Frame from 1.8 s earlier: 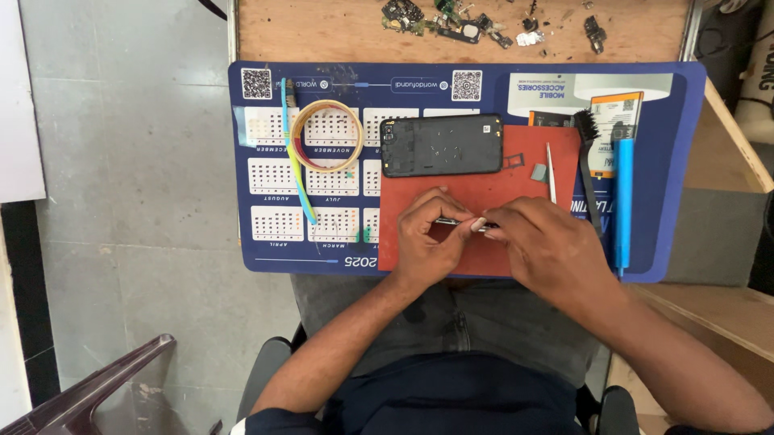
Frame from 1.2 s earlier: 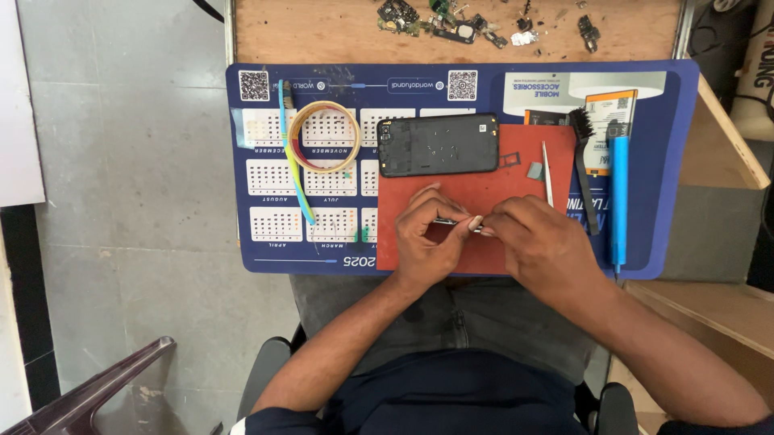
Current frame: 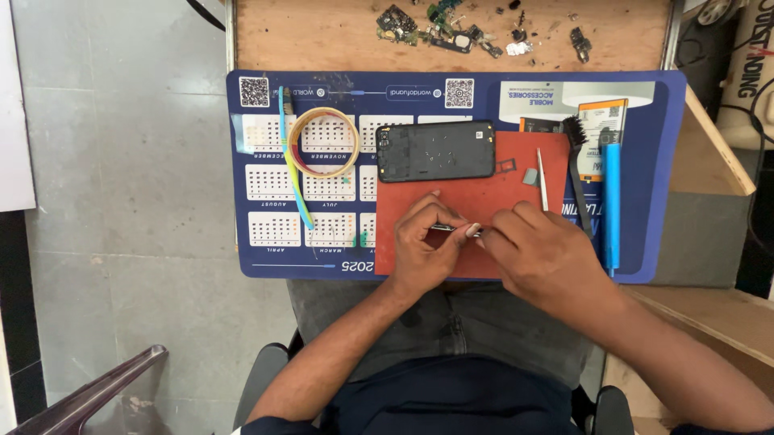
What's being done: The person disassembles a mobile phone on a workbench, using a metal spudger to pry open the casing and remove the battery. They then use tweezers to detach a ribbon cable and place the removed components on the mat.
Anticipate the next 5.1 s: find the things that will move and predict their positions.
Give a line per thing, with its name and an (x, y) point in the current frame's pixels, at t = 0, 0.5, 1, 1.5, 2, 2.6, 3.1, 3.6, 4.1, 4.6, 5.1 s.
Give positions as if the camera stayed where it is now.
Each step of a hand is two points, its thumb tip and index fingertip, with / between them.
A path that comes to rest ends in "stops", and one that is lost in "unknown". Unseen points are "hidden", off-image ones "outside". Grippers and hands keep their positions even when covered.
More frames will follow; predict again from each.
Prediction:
metal tweezers: (543, 184) (543, 184) (543, 184) (543, 184) (543, 184) (543, 184) (544, 193) (624, 251) (514, 266) (503, 249) (493, 265)
left hand: (474, 227)/(461, 229) (474, 229)/(461, 231) (475, 226)/(460, 228) (479, 212)/(465, 214) (483, 212)/(469, 215) (479, 221)/(466, 223) (464, 221)/(455, 217) (464, 217)/(452, 221) (466, 217)/(458, 222) (464, 222)/(458, 226) (463, 225)/(457, 226)
right hand: (495, 249)/(489, 237) (481, 230)/(487, 230) (541, 199)/(535, 194) (515, 215)/(511, 188) (493, 224)/(493, 216) (500, 228)/(500, 217) (547, 218)/(556, 210) (572, 240)/(586, 238) (488, 249)/(501, 249) (476, 243)/(484, 237) (478, 251)/(476, 247)

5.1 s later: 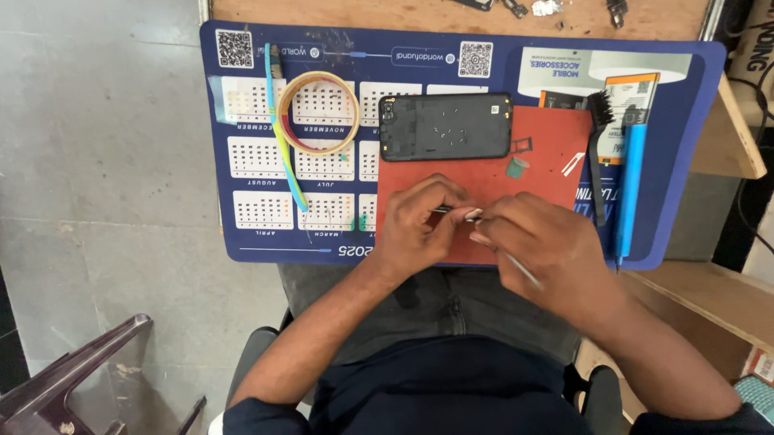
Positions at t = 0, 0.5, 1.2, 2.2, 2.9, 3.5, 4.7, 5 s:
opened phone body: (481, 215) (487, 212) (491, 215) (485, 212) (496, 216) (495, 218) (449, 199) (465, 192)
metal tweezers: (510, 259) (528, 251) (586, 262) (517, 252) (603, 160) hidden hidden hidden
left hand: (469, 206)/(462, 207) (473, 203)/(463, 202) (475, 207)/(459, 208) (474, 204)/(462, 203) (475, 205)/(462, 207) (477, 209)/(461, 211) (438, 188)/(434, 191) (437, 179)/(434, 181)
right hand: (485, 236)/(485, 232) (499, 237)/(495, 230) (541, 240)/(549, 235) (485, 221)/(497, 211) (561, 170)/(562, 169) (632, 179)/(638, 169) (488, 228)/(476, 222) (483, 246)/(473, 237)

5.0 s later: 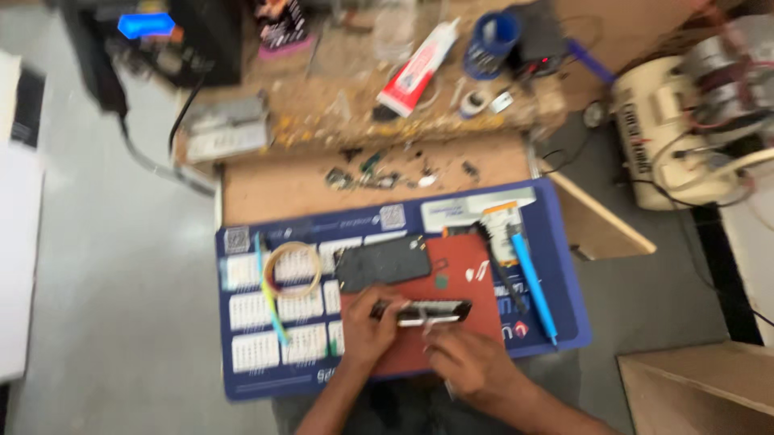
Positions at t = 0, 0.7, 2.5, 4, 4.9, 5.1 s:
opened phone body: (423, 312) (433, 323) (424, 340) (422, 337) (417, 333) (414, 332)
white phone battery with yellow edges: hidden (436, 326) (432, 342) (434, 345) (433, 395) (427, 412)
metal tweezers: hidden (484, 368) (501, 300) (484, 303) stops
left hand: (399, 305)/(397, 307) (414, 313)/(407, 313) unknown
right hand: (446, 355)/(433, 348) (466, 347)/(458, 347) (499, 308)/(493, 296) (453, 372)/(452, 316) (459, 373)/(458, 329) (455, 373)/(460, 327)

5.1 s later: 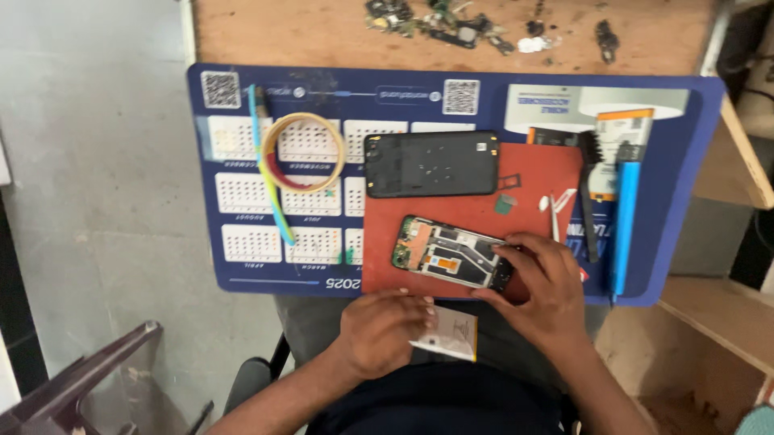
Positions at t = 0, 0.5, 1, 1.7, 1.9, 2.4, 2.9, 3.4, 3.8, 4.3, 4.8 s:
white phone battery with yellow edges: (443, 332) (443, 276) (448, 274) (458, 280) (453, 283) (447, 285) (476, 267) (508, 282) (513, 288) (517, 289) (512, 298)
roll of tape: (302, 152) (302, 152) (302, 152) (302, 152) (302, 152) (302, 152) (302, 152) (302, 152) (302, 152) (308, 155) (308, 119)
left hand: (427, 322)/(429, 319) (429, 287)/(421, 280) (423, 269)/(426, 289) (435, 286)/(423, 280) (445, 293)/(430, 287) (436, 297)/(418, 296) (328, 172)/(328, 169) (326, 122)/(322, 129) (393, 17)/(390, 10) (344, 185)/(313, 87) (337, 172)/(316, 70)
right hand: (477, 291)/(500, 248) (471, 296)/(475, 251) (459, 280)/(460, 273) (471, 283)/(477, 272) (461, 301)/(464, 275) (465, 290)/(460, 280) (484, 275)/(481, 266) (516, 290)/(513, 279) (523, 297)/(520, 283) (510, 302)/(519, 278) (510, 307)/(516, 285)

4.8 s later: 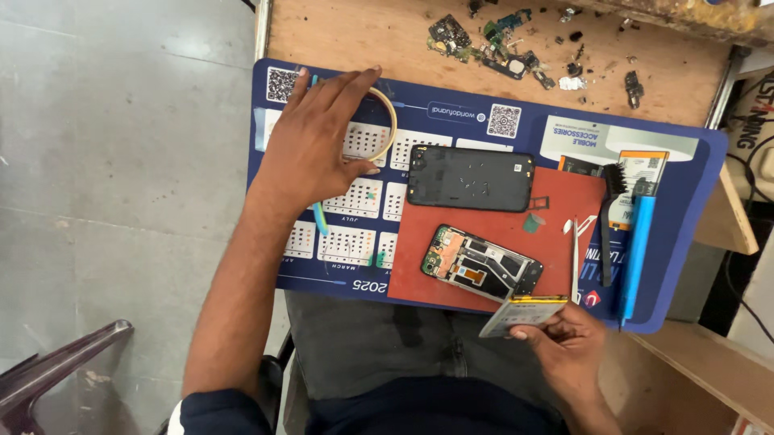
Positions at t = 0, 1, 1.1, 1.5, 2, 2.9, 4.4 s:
opened phone body: (481, 265) (481, 265) (481, 265) (481, 265) (481, 265) (486, 267) (446, 247)
white phone battery with yellow edges: (522, 315) (351, 124) (359, 124) (361, 121) (374, 122) (356, 124) (356, 124)
black phone back cover: (469, 179) (469, 179) (469, 179) (469, 179) (469, 179) (488, 128) (486, 125)
left hand: (372, 179)/(373, 81) (357, 144)/(347, 129) (355, 143)/(338, 117) (369, 147)/(338, 89) (410, 192)/(366, 106) (432, 165)/(459, 87) (434, 275)/(423, 204)
right hand: (517, 326)/(524, 305) (500, 292)/(493, 258) (496, 297)/(487, 267) (506, 296)/(497, 272) (518, 287)/(514, 266) (491, 300)/(499, 268) (446, 245)/(445, 232)

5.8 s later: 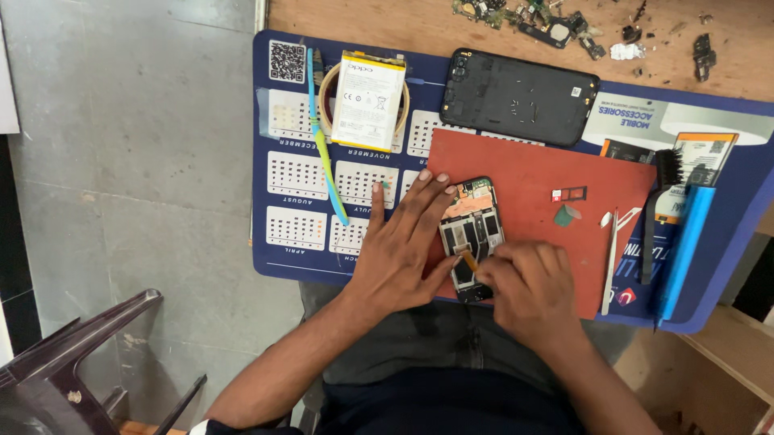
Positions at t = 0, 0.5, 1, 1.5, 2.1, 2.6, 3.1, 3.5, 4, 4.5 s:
left hand: (453, 260)/(447, 190) (455, 260)/(438, 184) (451, 256)/(441, 190) (453, 284)/(467, 258) (452, 280)/(467, 257) (446, 274)/(469, 253) (446, 282)/(473, 255) stops
right hand: (484, 269)/(484, 267) (479, 292)/(478, 284) (506, 267)/(511, 253) (488, 224)/(493, 212) (486, 223)/(487, 209) (493, 238)/(489, 228) (479, 197)/(478, 190) (471, 195)/(479, 189) (481, 193)/(485, 191) (491, 195)/(491, 191)

